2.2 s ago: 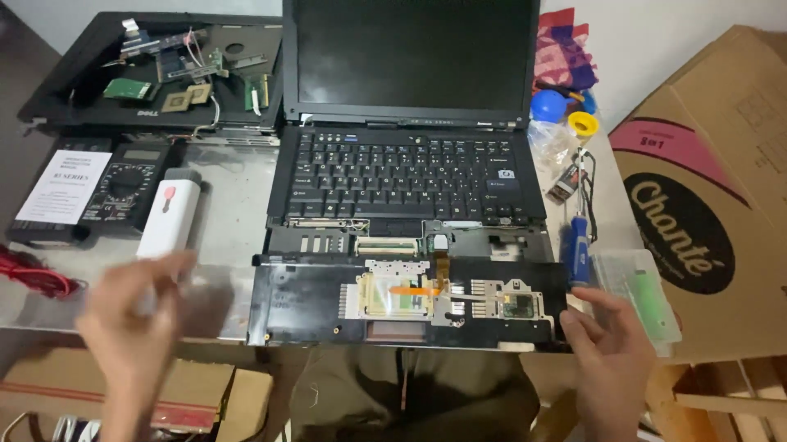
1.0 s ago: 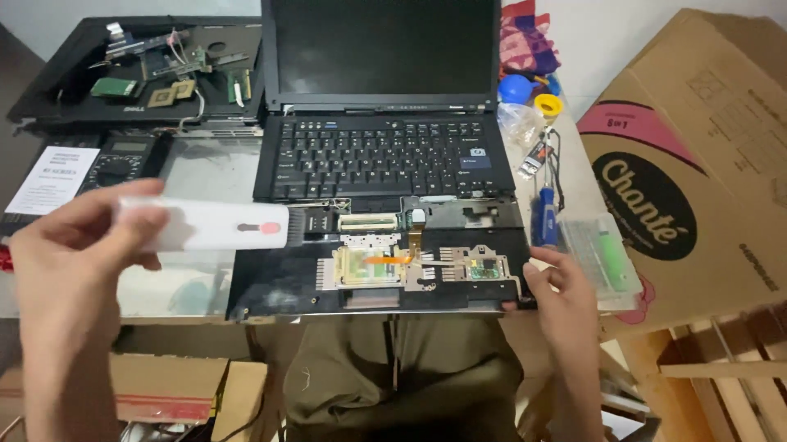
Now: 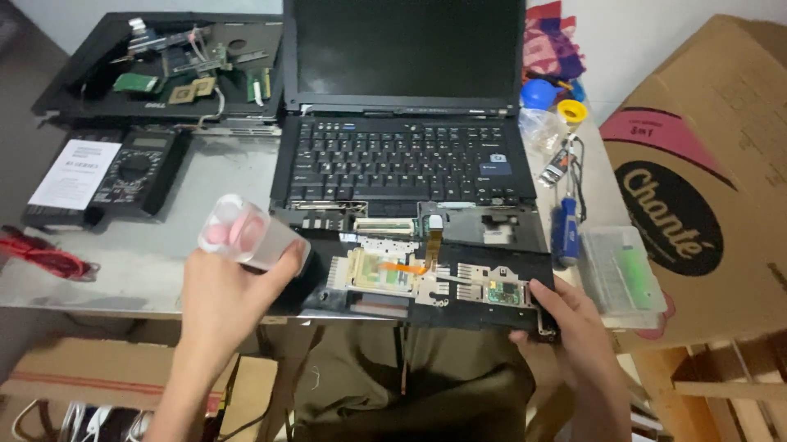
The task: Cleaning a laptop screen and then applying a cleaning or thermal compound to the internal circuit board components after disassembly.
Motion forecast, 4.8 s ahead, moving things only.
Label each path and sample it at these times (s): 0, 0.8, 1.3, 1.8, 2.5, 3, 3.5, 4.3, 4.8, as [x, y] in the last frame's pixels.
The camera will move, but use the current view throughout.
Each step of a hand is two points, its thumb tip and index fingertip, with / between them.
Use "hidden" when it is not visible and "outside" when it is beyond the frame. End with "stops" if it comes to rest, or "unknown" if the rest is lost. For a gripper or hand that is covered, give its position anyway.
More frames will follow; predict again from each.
white and pink cleaning brush: [256, 238] [235, 195] [198, 203] [170, 227] [290, 316] [297, 333] [231, 296] [362, 275] [319, 268]
left hand: [299, 247]/[271, 248] [275, 192]/[234, 251] [244, 197]/[219, 248] [218, 213]/[206, 254] [329, 312]/[318, 291] [336, 320]/[318, 291] [273, 286]/[231, 321] [390, 267]/[361, 242] [358, 242]/[328, 232]
right hand: [528, 283]/[518, 283] [534, 278]/[523, 284] [535, 277]/[522, 281] [539, 275]/[528, 279] [539, 277]/[529, 280] [540, 276]/[531, 279] [540, 276]/[537, 288] [535, 273]/[520, 279] [532, 277]/[517, 278]

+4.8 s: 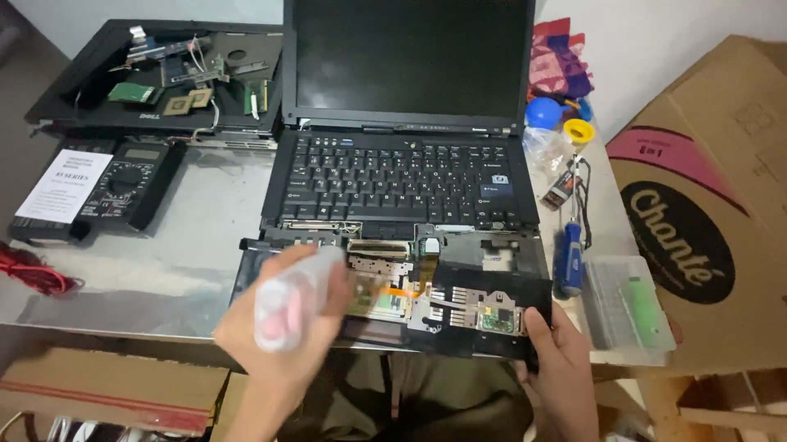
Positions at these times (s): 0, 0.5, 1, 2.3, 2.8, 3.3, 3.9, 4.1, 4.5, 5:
white and pink cleaning brush: [301, 295] [426, 325] [505, 335] [401, 288] [443, 263] [446, 254] [232, 214] [230, 213] [240, 215] [294, 37]
black laptop palm rest panel: [396, 298] [388, 300] [382, 298] [390, 287] [379, 310] [397, 326] [384, 311] [383, 304] [388, 299] [411, 302]
left hand: [344, 268]/[313, 255] [443, 309]/[432, 305] [524, 329]/[496, 294] [447, 301]/[402, 297] [491, 293]/[437, 301] [492, 247]/[465, 248] [223, 178]/[255, 201] [223, 178]/[238, 191] [234, 177]/[258, 195] outside/[299, 12]
right hand: [528, 306]/[513, 305] [528, 308]/[516, 311] [525, 316]/[514, 317] [541, 279]/[525, 284] [527, 294]/[556, 261] [531, 307]/[557, 278] [529, 291]/[546, 273] [525, 281]/[528, 270] [527, 279]/[540, 267] [520, 278]/[533, 270]

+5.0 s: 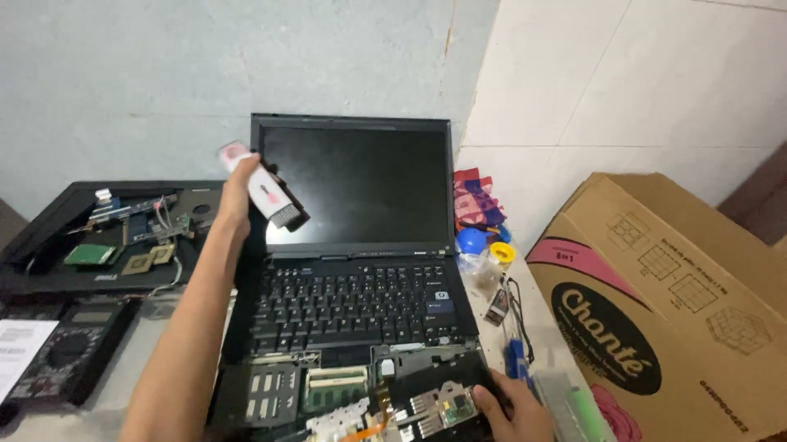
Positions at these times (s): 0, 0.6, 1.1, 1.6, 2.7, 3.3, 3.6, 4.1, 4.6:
white and pink cleaning brush: [262, 187] [245, 177] [193, 233] [331, 361] outside outside [509, 440] [525, 436] [517, 431]
black laptop palm rest panel: [375, 422] [361, 421] [343, 425] [348, 423] [358, 422] stops
left hand: [259, 157]/[268, 169] [236, 151]/[243, 162] [191, 199]/[186, 202] [343, 334]/[355, 340] [329, 401]/[323, 398] [326, 399]/[328, 394] [323, 402]/[329, 387] stops
right hand: [475, 381]/[486, 371] [477, 369]/[485, 360] [484, 376]/[481, 352] [461, 423]/[476, 387] outside/[482, 426] outside/[400, 441] [485, 433]/[513, 413] [500, 433]/[520, 414] [483, 426]/[506, 411]

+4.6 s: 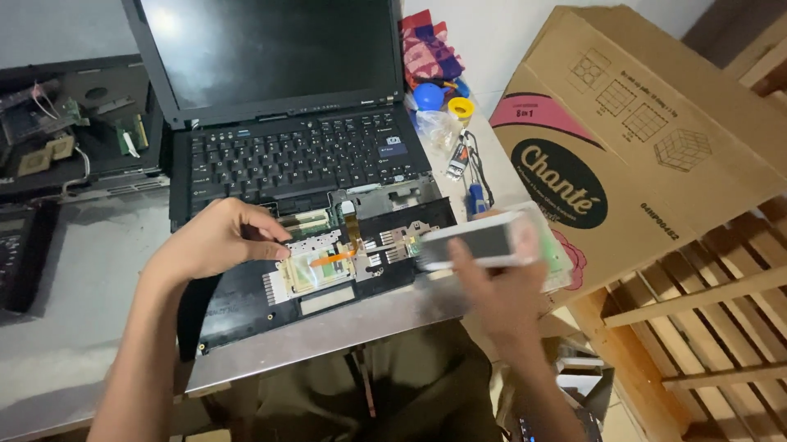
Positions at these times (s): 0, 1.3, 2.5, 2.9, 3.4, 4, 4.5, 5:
white and pink cleaning brush: [477, 243] [470, 239] [430, 227] [396, 229] [364, 233] [360, 208] [400, 192] [429, 182]
left hand: [287, 256]/[296, 247] [293, 254]/[297, 245] [290, 256]/[298, 245] [289, 259]/[297, 246] [289, 256]/[298, 247] [288, 253]/[297, 245] [286, 236]/[298, 233] [286, 238]/[299, 229]
right hand: [446, 245]/[466, 229] [450, 256]/[451, 232] [405, 219]/[430, 212] [366, 227]/[391, 219] [331, 243]/[362, 227] [331, 219]/[360, 205] [376, 195]/[403, 191] [397, 199]/[425, 185]

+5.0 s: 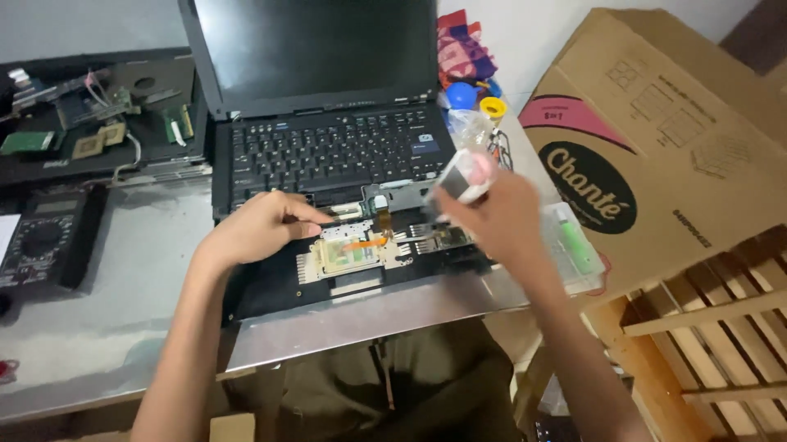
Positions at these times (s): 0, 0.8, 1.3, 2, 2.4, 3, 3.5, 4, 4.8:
white and pink cleaning brush: [462, 180] [536, 174] [524, 201] [534, 188] [517, 207] [511, 189] [477, 194] [502, 192] [502, 208]
left hand: [321, 229]/[333, 221] [314, 232]/[336, 225] [318, 224]/[328, 227] [319, 213]/[320, 221] [316, 221]/[324, 222] stops
right hand: [431, 196]/[458, 183] [513, 172]/[535, 166] [496, 211]/[520, 207] [498, 185]/[525, 186] [483, 212]/[511, 213] [470, 198]/[508, 181] [450, 201]/[477, 204] [471, 193]/[501, 195] [474, 207]/[502, 214]

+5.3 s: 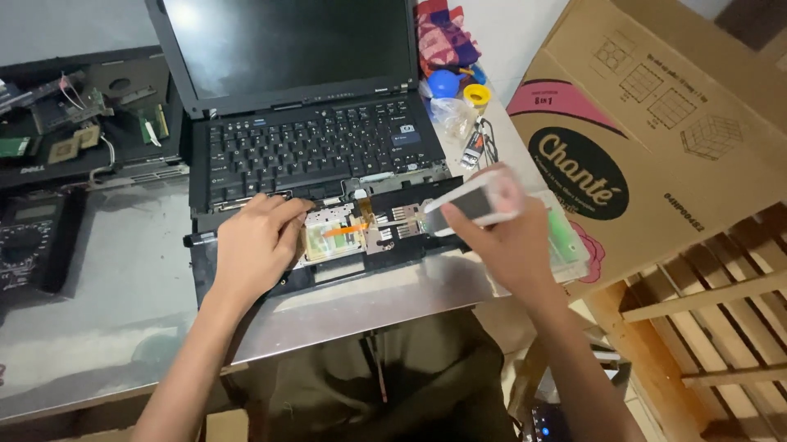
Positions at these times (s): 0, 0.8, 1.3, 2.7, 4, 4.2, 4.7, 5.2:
white and pink cleaning brush: [471, 204] [437, 248] [399, 256] [386, 227] [364, 225] [462, 171] [350, 232] [460, 173]
black laptop palm rest panel: [334, 239] [334, 242] [340, 243] [337, 242] [337, 239] [339, 243] [345, 265] [339, 259]
left hand: [297, 215]/[309, 217] [297, 217]/[308, 228] [299, 220]/[312, 226] [300, 223]/[310, 228] [302, 220]/[313, 219] [300, 218]/[306, 218] [216, 284]/[193, 274] [217, 269]/[187, 273]
right hand: [442, 206]/[472, 197] [408, 252]/[438, 232] [359, 268]/[385, 254] [362, 235]/[386, 217] [333, 229]/[358, 209] [419, 169]/[462, 150] [318, 236]/[347, 218] [433, 167]/[469, 159]

